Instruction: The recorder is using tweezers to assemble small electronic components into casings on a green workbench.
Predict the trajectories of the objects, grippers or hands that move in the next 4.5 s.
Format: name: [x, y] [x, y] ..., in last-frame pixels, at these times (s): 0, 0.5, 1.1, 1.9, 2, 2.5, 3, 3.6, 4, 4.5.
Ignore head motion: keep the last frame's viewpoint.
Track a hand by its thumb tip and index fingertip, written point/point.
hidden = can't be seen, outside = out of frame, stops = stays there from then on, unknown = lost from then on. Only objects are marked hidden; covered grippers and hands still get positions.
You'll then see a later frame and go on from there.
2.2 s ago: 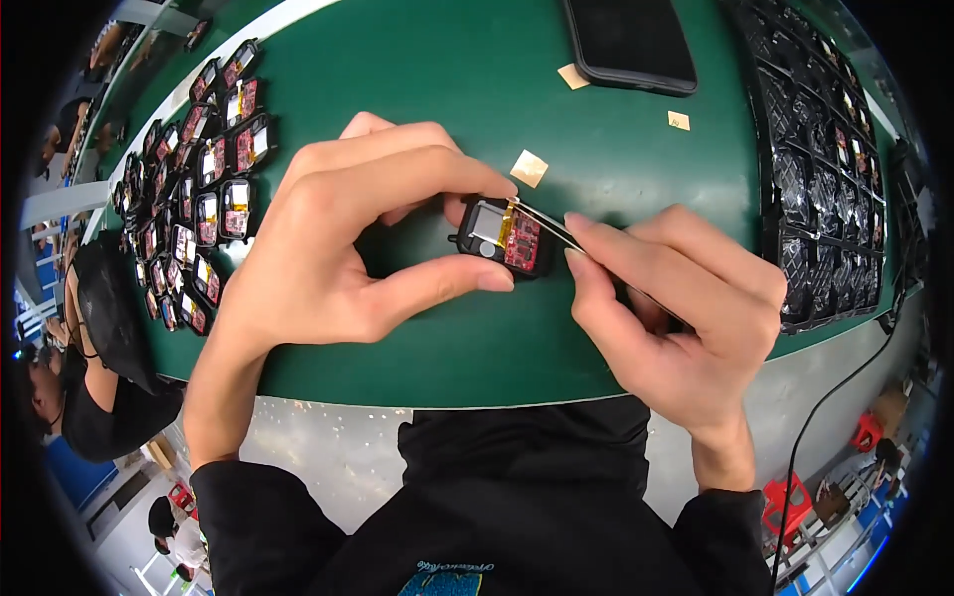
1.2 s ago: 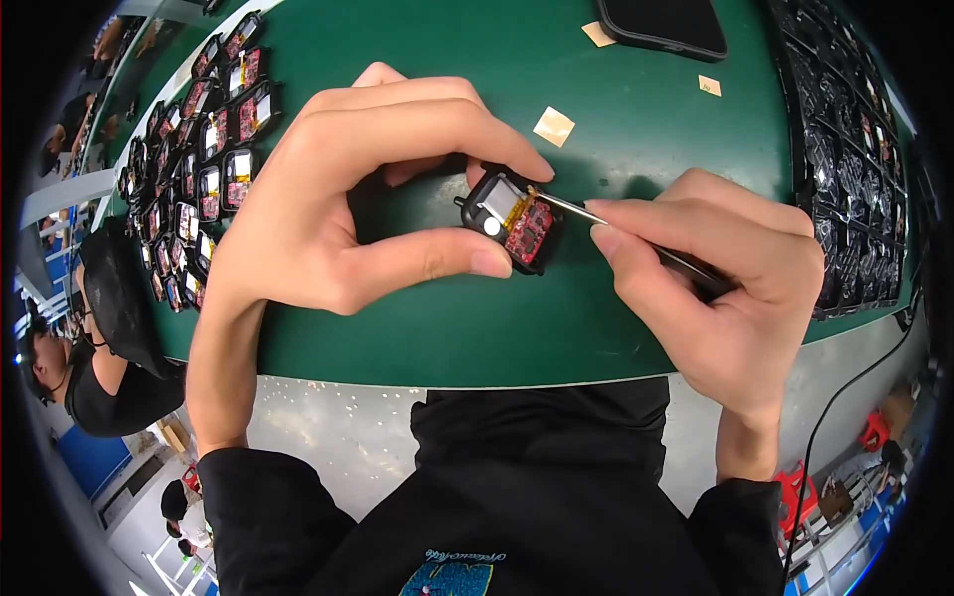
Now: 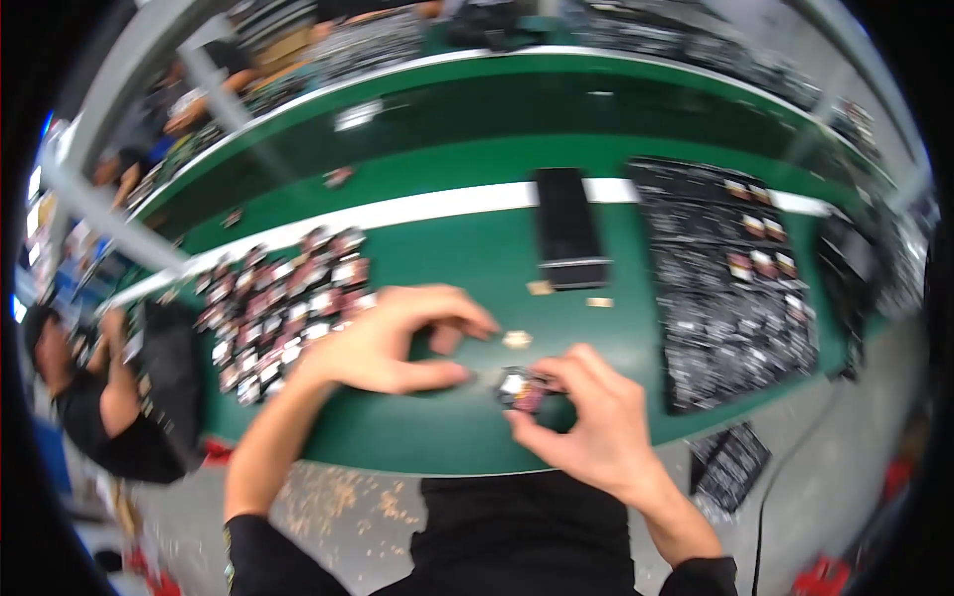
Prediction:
metal tweezers: hidden hidden [619, 357] [567, 380] [570, 379] [564, 378] [556, 374] [558, 379] stops
black casing with red circuit board: [522, 390] [784, 322] [779, 306] stops
black casing with red circuit board: [338, 176] [352, 171] [507, 342] [499, 368] [506, 364] [505, 368] [505, 364] [502, 372] stops
left hand: [457, 376]/[485, 332] [351, 179]/[344, 166] [496, 364]/[520, 309] [504, 402]/[516, 352] [503, 399]/[519, 349] [494, 409]/[513, 349] [498, 406]/[513, 344] [485, 418]/[502, 352] stops
right hand: [523, 411]/[540, 372] [768, 320]/[788, 316] [606, 361]/[599, 334] [563, 382]/[560, 370] [564, 382]/[561, 370] [564, 381]/[557, 366] [564, 379]/[552, 357] [563, 386]/[551, 368] stops

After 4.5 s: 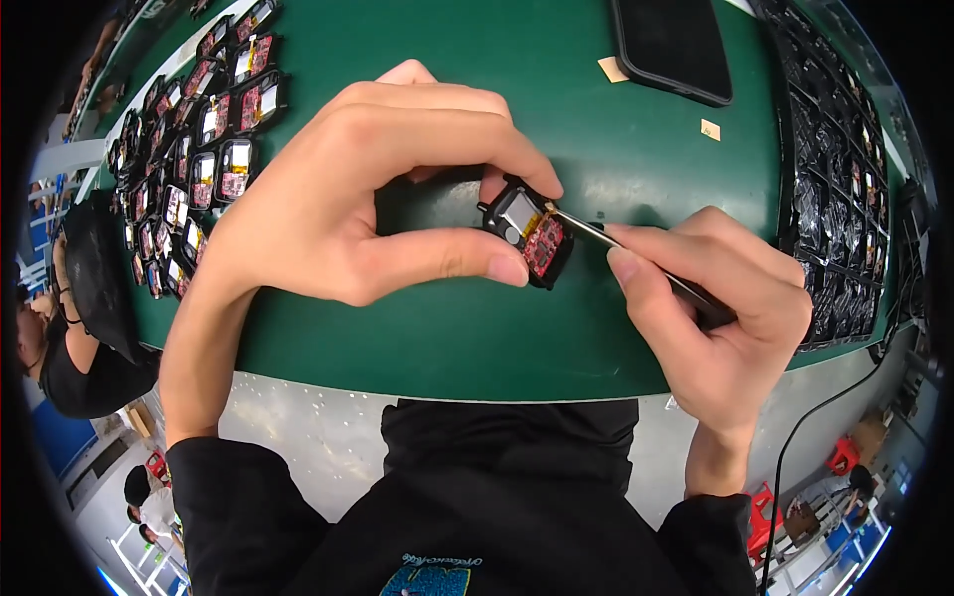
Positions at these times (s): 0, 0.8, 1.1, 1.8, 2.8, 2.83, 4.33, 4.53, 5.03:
metal tweezers: [626, 250] [627, 253] [624, 255] [626, 258] [653, 229] [649, 230] [865, 251] [850, 235] [645, 239]
black casing with red circuit board: [529, 232] [534, 224] [530, 226] [516, 223] [536, 212] [539, 210] hidden [856, 240] [856, 240]
black casing with red circuit board: [171, 33] [171, 33] [171, 33] [171, 33] [171, 33] [171, 33] [436, 12] [517, 140] [530, 195]
left hand: [484, 299]/[524, 184] [488, 304]/[532, 187] [488, 299]/[523, 196] [486, 291]/[526, 196] [500, 281]/[545, 193] [499, 280]/[553, 184] [425, 42]/outside [493, 204]/[585, 69] [506, 247]/[540, 150]
right hand: [625, 264]/[620, 232] [628, 264]/[616, 231] [626, 265]/[615, 232] [623, 264]/[608, 233] [616, 247]/[631, 198] [597, 255]/[619, 198] [850, 231]/[859, 224] [846, 248]/[837, 210] [625, 239]/[624, 197]

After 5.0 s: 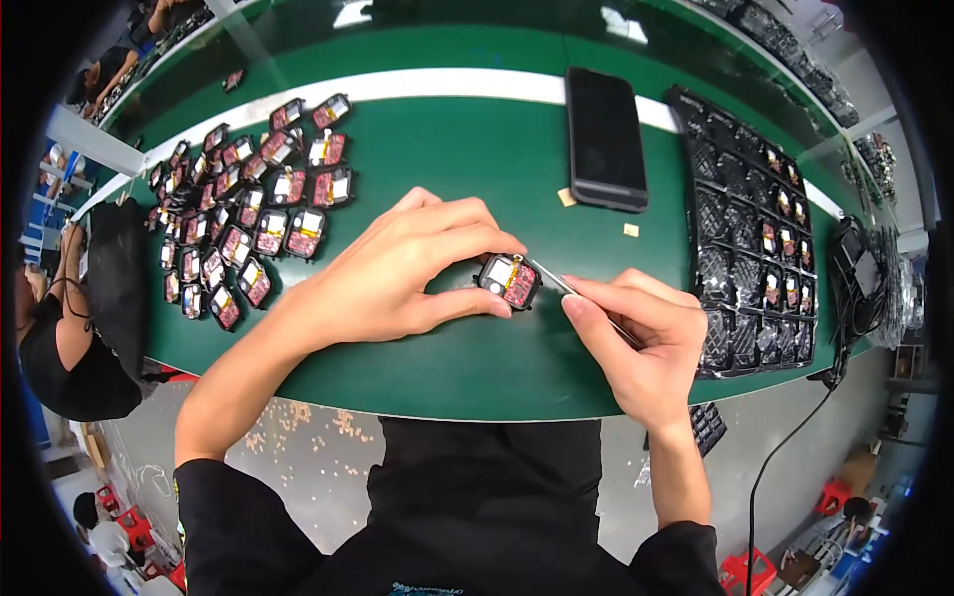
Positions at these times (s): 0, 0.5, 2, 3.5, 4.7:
metal tweezers: [584, 302] [561, 304] [566, 313] stops
black casing with red circuit board: [510, 280] [504, 282] [500, 294] [501, 301] [501, 302]
left hand: [494, 313]/[519, 249] [483, 333]/[512, 261] [471, 343]/[493, 267] [463, 350]/[489, 268] [470, 353]/[495, 276]
right hand: [572, 304]/[570, 276] [559, 307]/[555, 288] [568, 324]/[559, 300] stops

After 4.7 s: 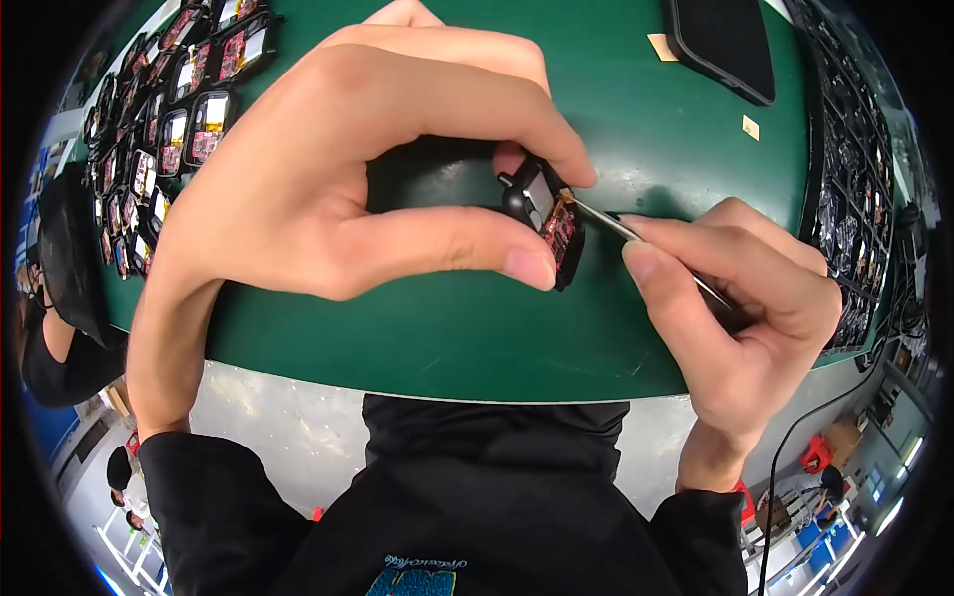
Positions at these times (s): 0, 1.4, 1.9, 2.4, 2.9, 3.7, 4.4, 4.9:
metal tweezers: [644, 246] [638, 252] [634, 253] [634, 252] [626, 244] [623, 245] [634, 255] [628, 254]
black casing with red circuit board: [544, 219] [531, 215] [528, 215] [537, 210] [529, 209] [532, 210] [532, 223] [523, 222]
left hand: [483, 302]/[528, 166] [503, 320]/[524, 157] [498, 321]/[519, 154] [504, 306]/[521, 151] [497, 312]/[520, 151] stops
right hand: [643, 267]/[641, 226] [641, 258]/[633, 225] [638, 260]/[631, 228] [640, 263]/[645, 219] [635, 264]/[641, 219] [637, 264]/[638, 227] [631, 259]/[628, 228] [628, 259]/[620, 229]

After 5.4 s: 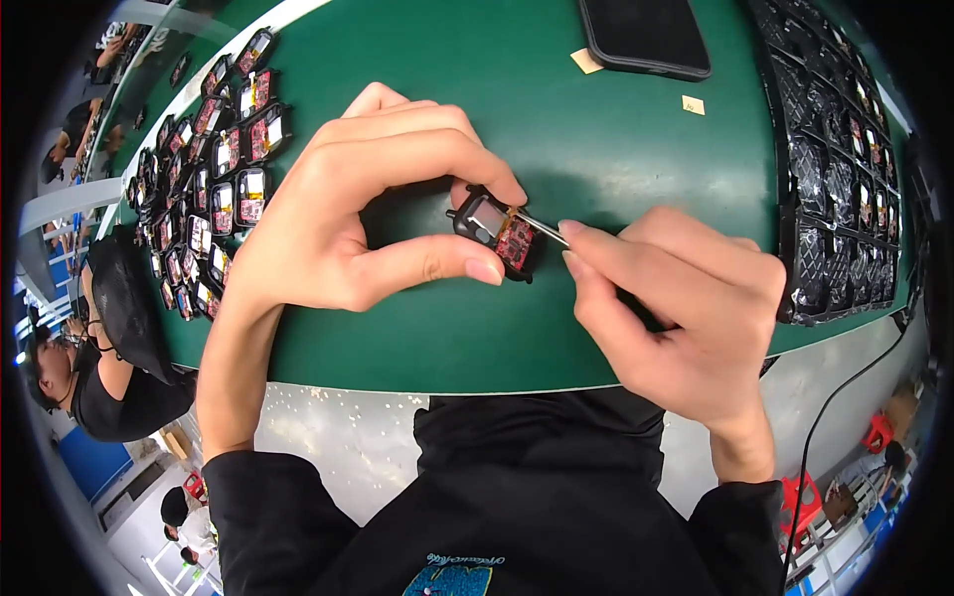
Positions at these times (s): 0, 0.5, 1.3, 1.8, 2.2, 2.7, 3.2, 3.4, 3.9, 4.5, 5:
metal tweezers: [566, 241] [598, 200] [804, 110] [847, 95] [808, 92] [648, 209] [620, 218] [604, 213] [609, 211] [604, 215] [604, 218]
black casing with red circuit board: [496, 232] [510, 222] [754, 193] [848, 94] [837, 71] stops
black casing with red circuit board: hidden outside outside outside [498, 156] [526, 186] [516, 211] [513, 214] [519, 202] [506, 213] [505, 213]
left hand: [479, 300]/[486, 193] [484, 269]/[518, 175] outside outside [454, 205]/[537, 73] [495, 249]/[518, 153] [487, 278]/[503, 160] [479, 281]/[498, 161] [491, 265]/[502, 151] [465, 288]/[494, 165] [468, 281]/[495, 166]
right hand: [591, 257]/[572, 232] [587, 211]/[591, 178] [737, 229]/[773, 173] [826, 81]/[835, 98] [811, 105]/[787, 63] [623, 202]/[613, 182] [621, 228]/[615, 209] [608, 225]/[598, 202] [619, 218]/[608, 181] [613, 228]/[597, 198] [605, 229]/[592, 204]

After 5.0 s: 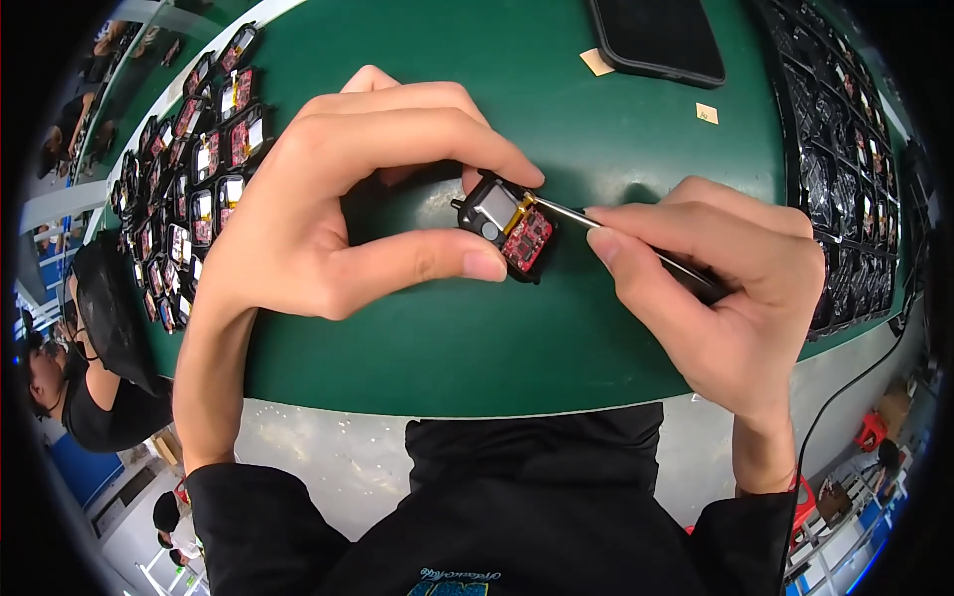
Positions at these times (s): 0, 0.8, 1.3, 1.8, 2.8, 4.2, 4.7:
metal tweezers: [614, 234] [610, 239] [640, 206] [576, 214] [859, 145] [613, 224] [613, 224]
black casing with red circuit board: [507, 225] [507, 230] [511, 227] [531, 236] hidden [839, 128] [839, 128]
black casing with red circuit board: [203, 29] [203, 29] [203, 29] [203, 29] hidden [515, 216] [515, 209]
left hand: [467, 300]/[498, 174] [467, 300]/[494, 186] [469, 277]/[514, 187] [441, 243]/[540, 147] [482, 127]/[515, 93] [485, 296]/[507, 166] [486, 283]/[491, 161]
right hand: [615, 245]/[603, 219] [611, 247]/[600, 227] [628, 214]/[630, 202] [525, 268]/[552, 191] [844, 126]/[833, 126] [617, 236]/[604, 207] [625, 237]/[609, 189]

